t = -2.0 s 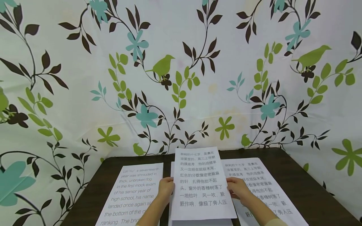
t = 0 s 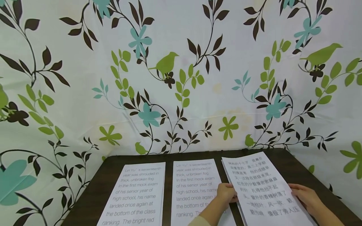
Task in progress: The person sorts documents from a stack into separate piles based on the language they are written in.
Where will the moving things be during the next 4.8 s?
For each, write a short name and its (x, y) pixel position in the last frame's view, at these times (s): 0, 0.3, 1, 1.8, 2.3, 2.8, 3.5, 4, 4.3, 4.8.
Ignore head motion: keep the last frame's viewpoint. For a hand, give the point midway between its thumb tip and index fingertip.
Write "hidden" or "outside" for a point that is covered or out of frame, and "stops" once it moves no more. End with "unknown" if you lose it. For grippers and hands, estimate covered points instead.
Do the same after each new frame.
sheet with English text: (198, 190) (198, 190) (198, 190) (198, 190) (198, 190) (198, 190) (197, 189) (195, 189) (191, 185) (174, 179)
left hand: (236, 193) (236, 196) (210, 187) (177, 185) (168, 189) (169, 191) (170, 192) (169, 198) (164, 191) (145, 184)

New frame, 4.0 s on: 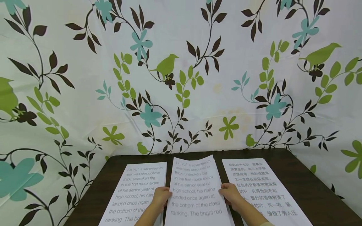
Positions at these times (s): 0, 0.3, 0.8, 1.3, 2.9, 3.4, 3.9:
sheet with English text: (195, 188) (192, 184) (174, 178) (153, 177) (137, 191) stops
left hand: (170, 196) (165, 189) (146, 182) (124, 181) unknown
right hand: (219, 193) (215, 187) (196, 180) (175, 179) (156, 199) (163, 198) (177, 190)

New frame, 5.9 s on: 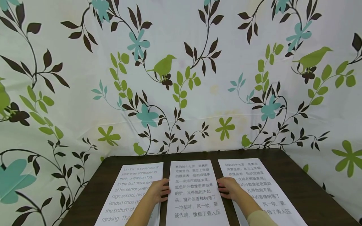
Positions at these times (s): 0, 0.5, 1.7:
sheet with Chinese text: (195, 190) (196, 191) (202, 185)
left hand: (165, 184) (166, 186) (175, 188)
right hand: (218, 184) (217, 191) (224, 181)

